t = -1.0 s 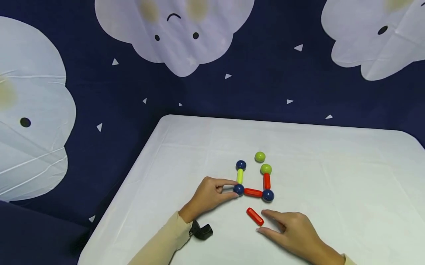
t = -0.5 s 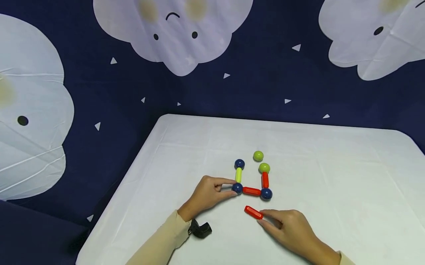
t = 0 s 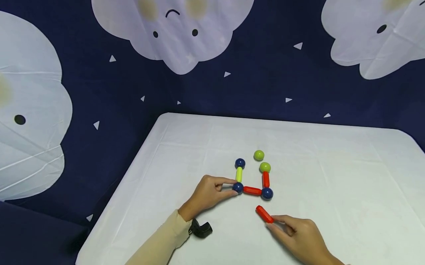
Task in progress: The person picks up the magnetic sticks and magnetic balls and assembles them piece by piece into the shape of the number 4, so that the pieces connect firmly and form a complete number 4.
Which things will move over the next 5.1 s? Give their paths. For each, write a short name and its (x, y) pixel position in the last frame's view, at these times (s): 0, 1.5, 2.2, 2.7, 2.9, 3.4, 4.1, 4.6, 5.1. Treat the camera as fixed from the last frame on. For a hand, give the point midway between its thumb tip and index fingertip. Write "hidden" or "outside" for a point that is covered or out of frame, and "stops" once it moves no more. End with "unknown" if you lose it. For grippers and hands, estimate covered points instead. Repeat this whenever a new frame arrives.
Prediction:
red magnetic stick: (264, 215) (269, 208) stops
green magnetic ball: (259, 155) (259, 155) (259, 155) (259, 155) (259, 155) (259, 155) (259, 154) (272, 158) (287, 195)
left hand: (239, 189) (239, 190) (239, 189) (239, 189) (239, 189) (239, 189) (239, 189) (239, 189) (253, 197)
right hand: (270, 224) (269, 218) (267, 188) (275, 181) (278, 169) (260, 151) (260, 153) (273, 158) (288, 195)

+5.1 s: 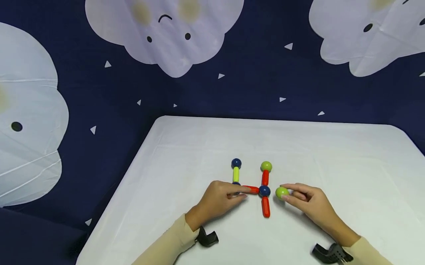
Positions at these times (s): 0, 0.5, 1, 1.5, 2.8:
green magnetic ball: (282, 193) (276, 229) (276, 227) stops
left hand: (249, 196) (266, 208) (270, 208) (272, 211) (236, 190)
right hand: (283, 193) (276, 229) (276, 228) (277, 225) (280, 229)

